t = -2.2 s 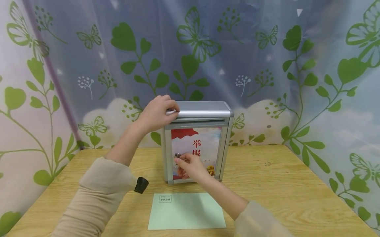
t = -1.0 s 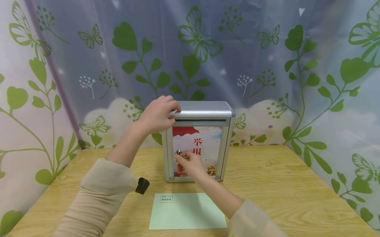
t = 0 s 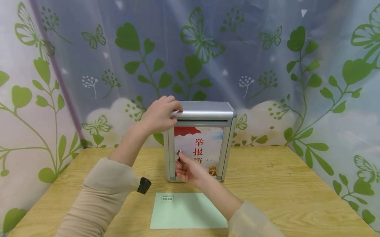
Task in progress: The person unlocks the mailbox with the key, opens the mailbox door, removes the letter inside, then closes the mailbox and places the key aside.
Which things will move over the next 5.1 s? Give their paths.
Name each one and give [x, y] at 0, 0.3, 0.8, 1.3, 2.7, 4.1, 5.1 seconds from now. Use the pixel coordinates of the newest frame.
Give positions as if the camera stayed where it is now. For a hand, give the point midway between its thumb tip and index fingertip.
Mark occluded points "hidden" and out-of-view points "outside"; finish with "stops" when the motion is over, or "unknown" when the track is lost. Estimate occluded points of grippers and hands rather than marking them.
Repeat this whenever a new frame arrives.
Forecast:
black-headed key: [179, 157] [179, 156] [179, 156] [179, 156] [178, 156] [175, 164] [188, 182]
right hand: [178, 156] [179, 155] [178, 156] [178, 157] [176, 155] [173, 160] [187, 177]

